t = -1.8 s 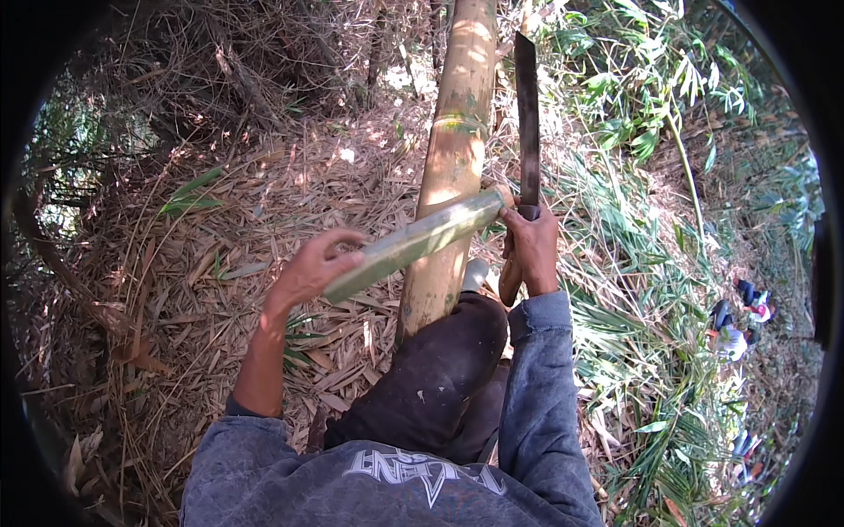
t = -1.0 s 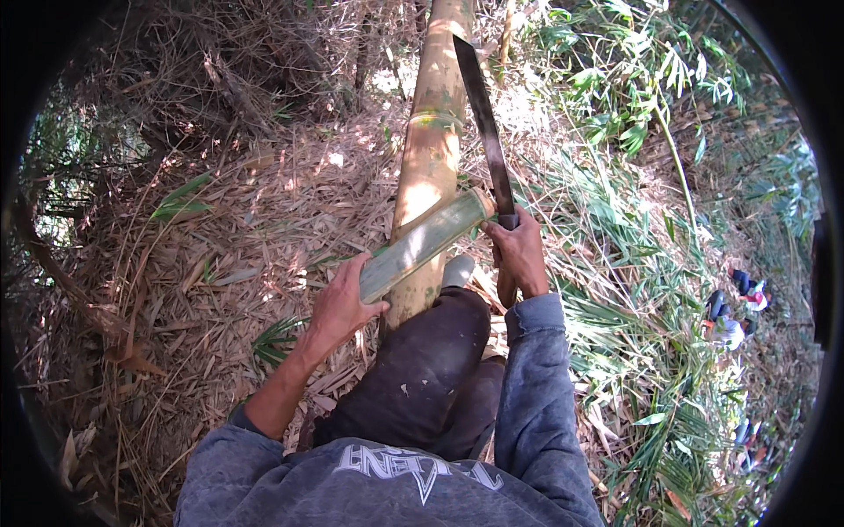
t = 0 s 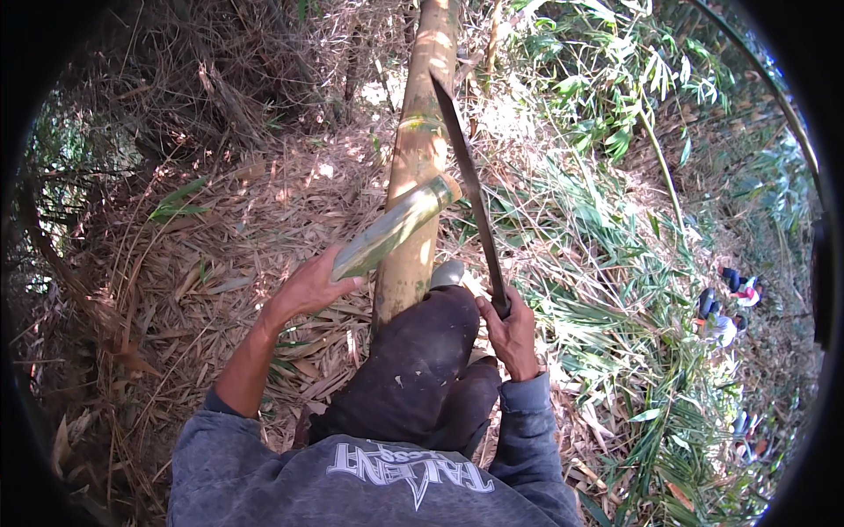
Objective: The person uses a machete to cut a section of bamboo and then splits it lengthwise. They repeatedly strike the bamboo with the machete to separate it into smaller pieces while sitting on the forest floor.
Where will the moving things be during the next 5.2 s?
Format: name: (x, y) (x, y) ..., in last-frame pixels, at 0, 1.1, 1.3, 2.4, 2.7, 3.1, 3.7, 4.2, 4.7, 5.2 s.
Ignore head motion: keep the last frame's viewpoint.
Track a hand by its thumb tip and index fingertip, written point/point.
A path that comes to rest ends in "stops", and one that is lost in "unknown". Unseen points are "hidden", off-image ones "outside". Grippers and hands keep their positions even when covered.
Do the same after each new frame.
machete: (476, 202) (450, 217) (447, 215) (448, 196) (436, 196) (436, 211) (451, 205) (487, 179) (446, 186) (439, 188)
left hand: (360, 281)/(348, 251) (362, 259)/(344, 249) stops
right hand: (480, 300)/(491, 294) (474, 286)/(478, 288) (473, 290)/(482, 285) (477, 294)/(488, 283) (469, 280)/(480, 269) (475, 278)/(488, 276) (470, 276)/(476, 280) (472, 268)/(479, 269) (466, 273)/(479, 275) (470, 278)/(484, 272)

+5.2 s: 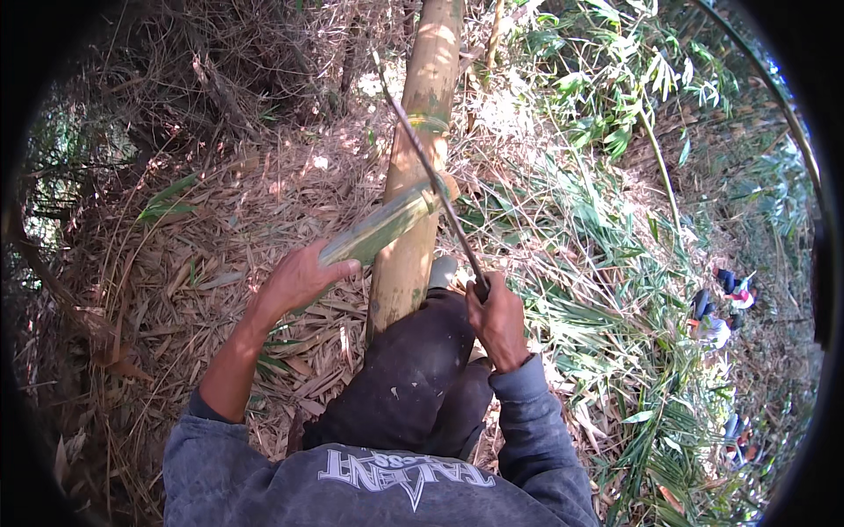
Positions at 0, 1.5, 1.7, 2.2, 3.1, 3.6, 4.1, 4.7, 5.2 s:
green bamboo section: (388, 223) (386, 226) (383, 226) (386, 229) (385, 229) (363, 257) (348, 266) (376, 268) (354, 261)
machete: (442, 194) (473, 178) (445, 206) (439, 211) (404, 191) (410, 212) (399, 219) (442, 187) (412, 192)
left hand: (359, 266)/(338, 252) (348, 268)/(331, 253) (349, 269)/(332, 253) (350, 267)/(333, 251) (353, 268)/(324, 262) (329, 309)/(318, 257) (302, 325)/(300, 273) (332, 314)/(332, 270) (306, 314)/(305, 266)
right hand: (471, 288)/(485, 282) (465, 282)/(470, 280) (464, 283)/(473, 283) (459, 287)/(467, 283) (458, 289)/(471, 275) (459, 292)/(467, 283) (443, 306)/(454, 291) (467, 301)/(477, 289) (452, 300)/(464, 283)

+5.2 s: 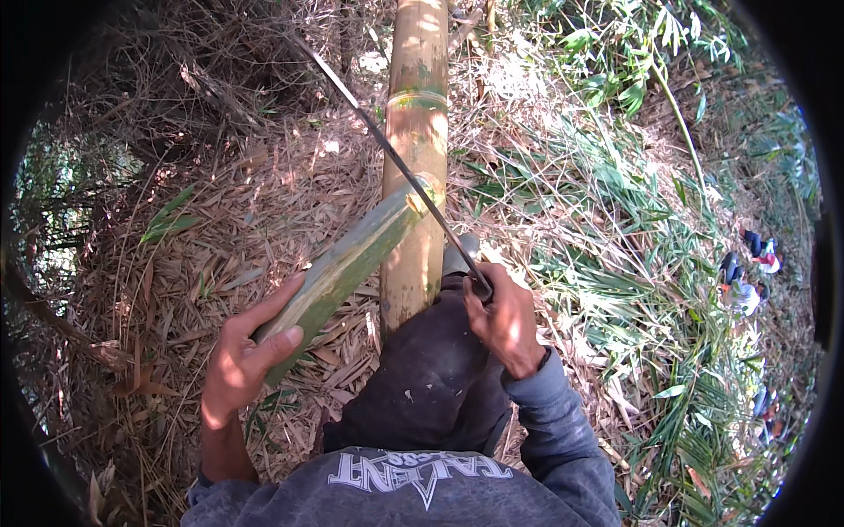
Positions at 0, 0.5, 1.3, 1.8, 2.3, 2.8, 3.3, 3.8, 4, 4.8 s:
green bamboo section: (346, 267) (340, 271) (369, 244) (374, 241) stops
machete: (409, 177) (416, 192) (454, 169) (447, 189) (447, 184) (450, 180) (461, 187) (509, 149) (453, 189) (445, 193)
left hand: (297, 336)/(295, 279) (296, 332)/(293, 278) (323, 285)/(322, 257) (324, 274)/(326, 268) (326, 268)/(326, 257) (327, 266)/(326, 259) (326, 264)/(327, 257) (325, 267)/(327, 259) stops
right hand: (465, 293)/(477, 274) (467, 300)/(477, 283) (484, 269)/(486, 269) (483, 270)/(490, 271) (487, 268)/(495, 274) (489, 263)/(497, 265) (489, 261)/(494, 265) (509, 259)/(502, 270) (490, 267)/(496, 277) (483, 269)/(489, 278)

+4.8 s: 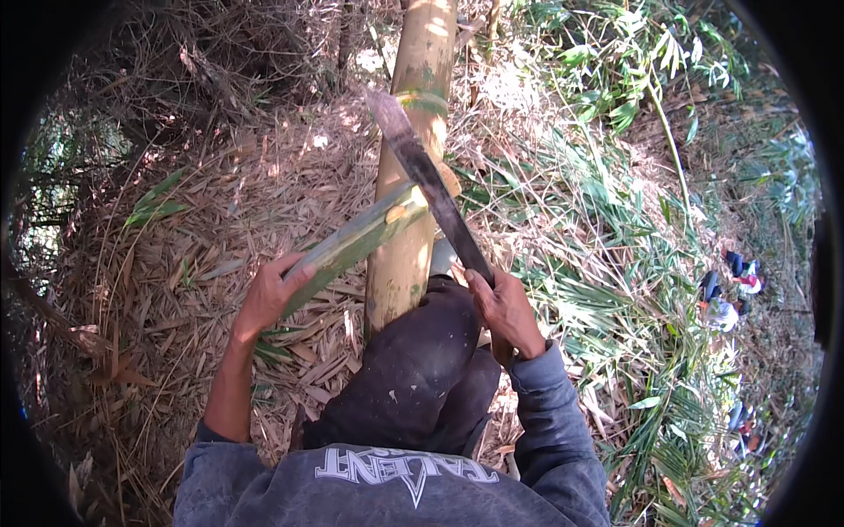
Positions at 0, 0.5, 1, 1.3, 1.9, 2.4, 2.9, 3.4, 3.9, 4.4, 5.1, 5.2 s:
machete: (437, 196) (483, 154) (440, 186) (439, 194) (423, 180) (421, 195) (424, 194) (441, 199) (432, 159) (439, 173) (433, 195) (433, 200)
right hand: (470, 273)/(475, 283) (479, 269)/(482, 271) (471, 269)/(474, 286) (469, 265)/(474, 271) (468, 284)/(470, 277) (464, 278)/(470, 278) (464, 271)/(472, 274) (464, 279)/(469, 269) (463, 280)/(466, 273) (462, 275)/(466, 285) (459, 264)/(464, 284) (456, 269)/(457, 291)

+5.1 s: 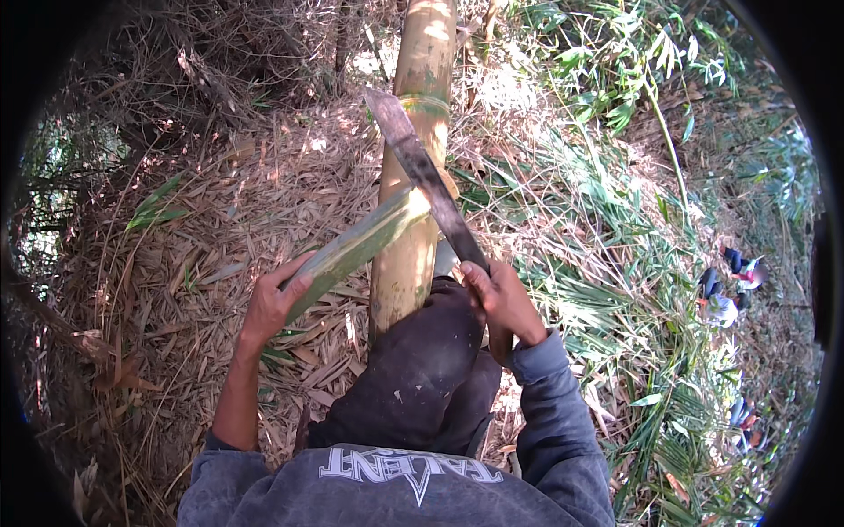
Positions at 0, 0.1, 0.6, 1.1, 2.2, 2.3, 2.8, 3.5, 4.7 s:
machete: (437, 198) (437, 203) (426, 162) (441, 162) (449, 185) (443, 168) (428, 186) (427, 188) (432, 168)
right hand: (463, 265)/(468, 285) (460, 271)/(461, 292) (465, 277)/(467, 264) (465, 287)/(471, 279) (472, 275)/(471, 277) (473, 275)/(471, 272) (468, 262)/(471, 261) (468, 266)/(474, 260) (468, 254)/(470, 243)

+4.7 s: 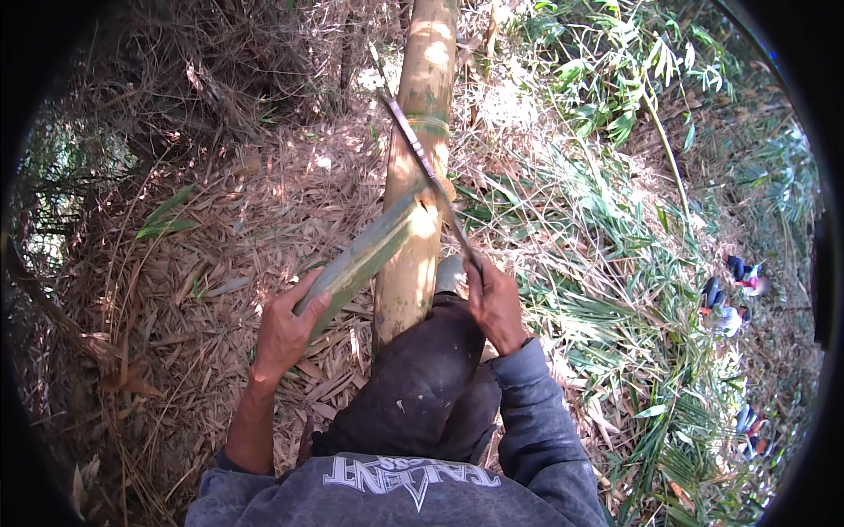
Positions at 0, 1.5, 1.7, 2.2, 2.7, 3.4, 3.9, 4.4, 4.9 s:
machete: (434, 184) (412, 197) (415, 194) (407, 190) (412, 201) (412, 198) (452, 170) (432, 204) (441, 183)
right hand: (469, 268)/(471, 257) (461, 275)/(465, 262) (464, 281)/(467, 265) (460, 279)/(464, 264) (466, 282)/(469, 268) (465, 278)/(467, 266) (473, 267)/(476, 269) stops

